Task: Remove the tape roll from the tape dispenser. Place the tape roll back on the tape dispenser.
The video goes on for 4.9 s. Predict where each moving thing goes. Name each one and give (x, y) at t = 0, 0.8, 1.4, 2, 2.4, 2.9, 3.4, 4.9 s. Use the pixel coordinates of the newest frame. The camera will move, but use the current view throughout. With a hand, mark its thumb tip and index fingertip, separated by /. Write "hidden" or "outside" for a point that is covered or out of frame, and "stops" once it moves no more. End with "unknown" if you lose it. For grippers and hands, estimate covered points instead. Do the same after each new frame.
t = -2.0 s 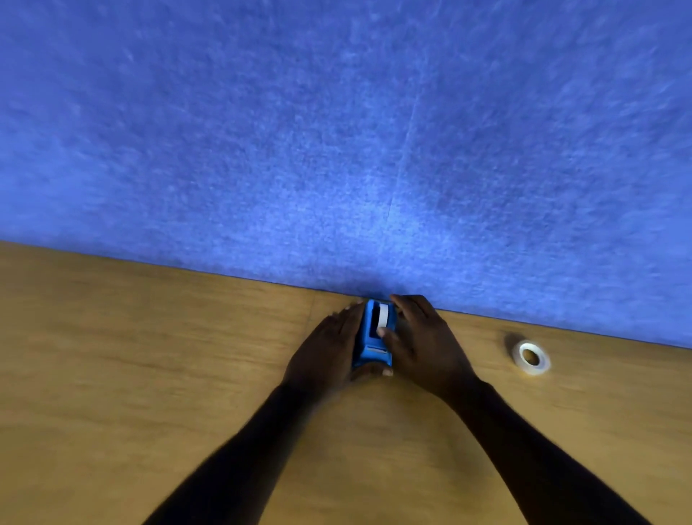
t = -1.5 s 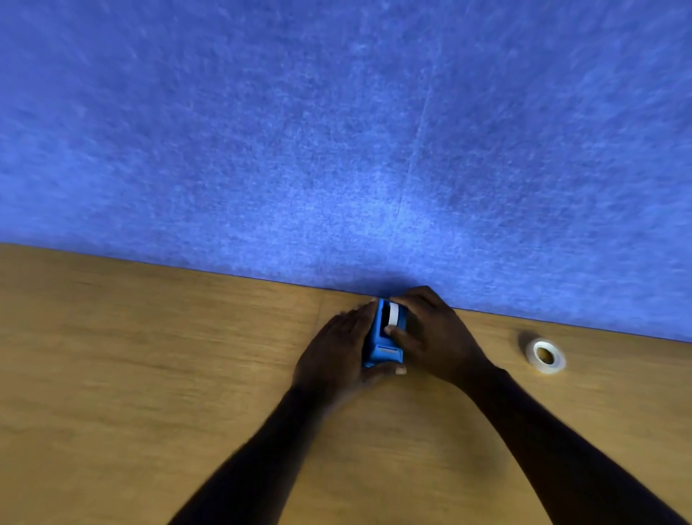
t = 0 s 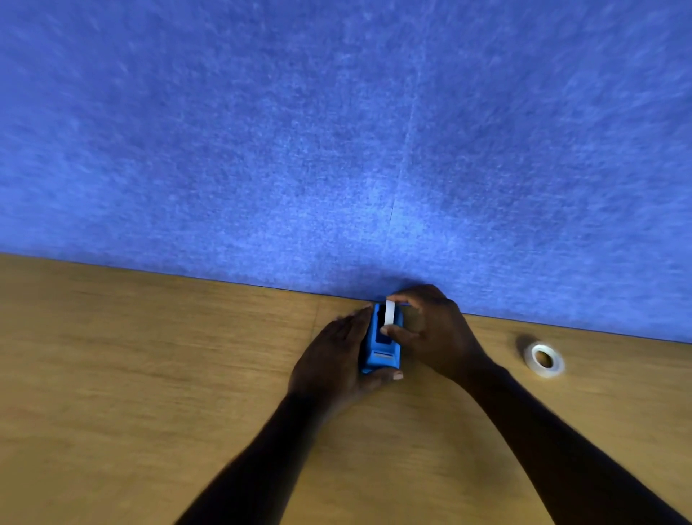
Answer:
white tape roll: (389, 313) (466, 331) (512, 330) (540, 317) (591, 342) (591, 348) stops
translucent white tape roll: (544, 359) (544, 359) (544, 359) (544, 359) (544, 359) (544, 359) (530, 340) (499, 334)
black tape spool core: (383, 315) (463, 333) (518, 337) (508, 334) (506, 338) (497, 337) stops
left hand: (402, 371)/(369, 300) (445, 334)/(451, 314) (502, 339)/(515, 316) (499, 336)/(492, 310) (496, 346)/(491, 321) (486, 344)/(484, 322) (488, 340)/(483, 317) (484, 338)/(491, 316)
right hand: (384, 325)/(389, 297) (462, 353)/(466, 311) (523, 348)/(526, 332) (560, 328)/(552, 329) (612, 365)/(602, 352) (586, 360)/(596, 342) (530, 348)/(529, 350) (504, 356)/(492, 331)

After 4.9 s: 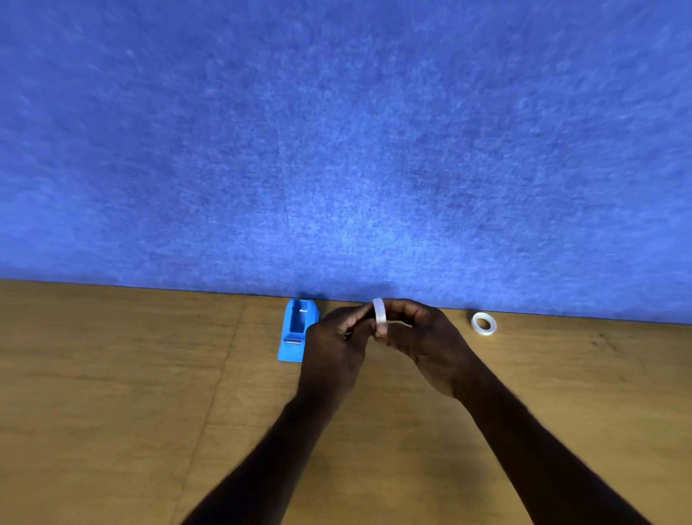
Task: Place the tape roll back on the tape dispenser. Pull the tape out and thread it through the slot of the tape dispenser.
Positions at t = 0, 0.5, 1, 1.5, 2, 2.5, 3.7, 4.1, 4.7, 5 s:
translucent white tape roll: (379, 313) (350, 310) (307, 303) (304, 307) stops
black tape spool core: (372, 315) (341, 310) (298, 303) (294, 306) stops
left hand: (367, 317)/(373, 298) (302, 318)/(286, 287) (305, 360)/(280, 282) (307, 362)/(301, 296) (308, 361)/(299, 296) (306, 360)/(297, 295) (291, 329)/(281, 283) (299, 319)/(299, 295) (299, 318)/(299, 297) (299, 317)/(301, 304)
right hand: (376, 329)/(368, 310) (341, 326)/(344, 299) (301, 317)/(306, 288) (299, 319)/(299, 291) (299, 320)/(300, 291) (300, 321)/(300, 288) (298, 315)/(302, 292) (300, 305)/(299, 298) (305, 304)/(296, 305) (305, 302)/(297, 307)

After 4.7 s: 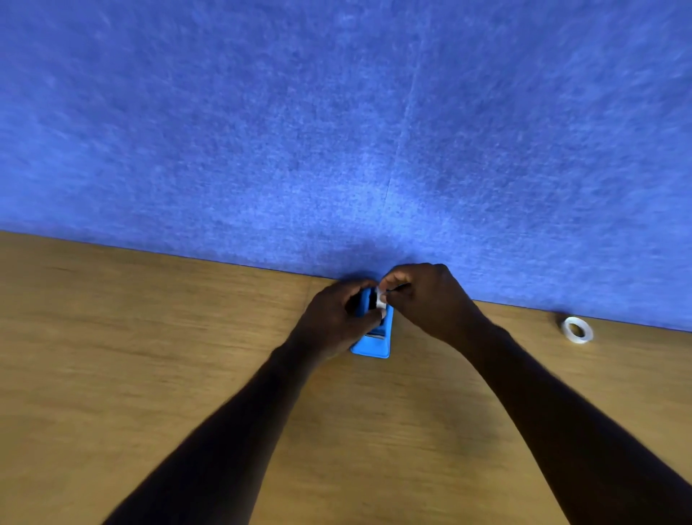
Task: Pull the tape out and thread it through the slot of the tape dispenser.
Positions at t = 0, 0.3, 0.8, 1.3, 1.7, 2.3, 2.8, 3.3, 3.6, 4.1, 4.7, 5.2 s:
left hand: (381, 309)/(379, 285) (383, 308)/(384, 293) (385, 308)/(385, 295) (382, 308)/(379, 283) (382, 307)/(380, 283) (383, 309)/(383, 292) (379, 324)/(378, 277) (364, 319)/(371, 276) (383, 354)/(382, 284) (383, 356)/(366, 275) (376, 351)/(366, 274) (382, 362)/(378, 291)
right hand: (390, 294)/(380, 294) (391, 292)/(382, 296) (390, 294)/(385, 295) (385, 290)/(405, 304) (387, 288)/(395, 299) (381, 297)/(381, 299) (388, 304)/(386, 303) (385, 315)/(384, 314) (382, 323)/(381, 325) (375, 342)/(373, 340) (376, 350)/(376, 346) (377, 352)/(380, 346)

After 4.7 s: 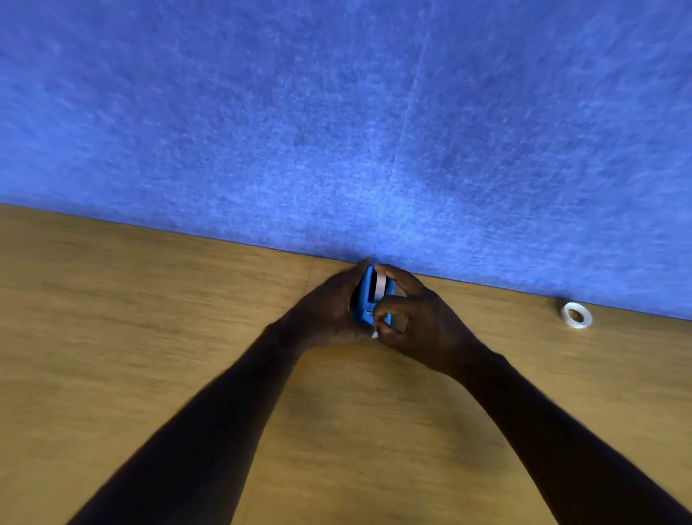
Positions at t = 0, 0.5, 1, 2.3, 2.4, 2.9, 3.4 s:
left hand: (376, 330)/(368, 255) (382, 341)/(379, 272) (375, 303)/(388, 266) (380, 307)/(380, 256) (378, 305)/(379, 255) (370, 293)/(372, 250) (354, 283)/(352, 252)
right hand: (376, 327)/(376, 323) (377, 329)/(380, 324) (379, 327)/(379, 319) (386, 338)/(384, 332) (386, 339)/(384, 332) (386, 339)/(384, 336) (391, 353)/(388, 349)

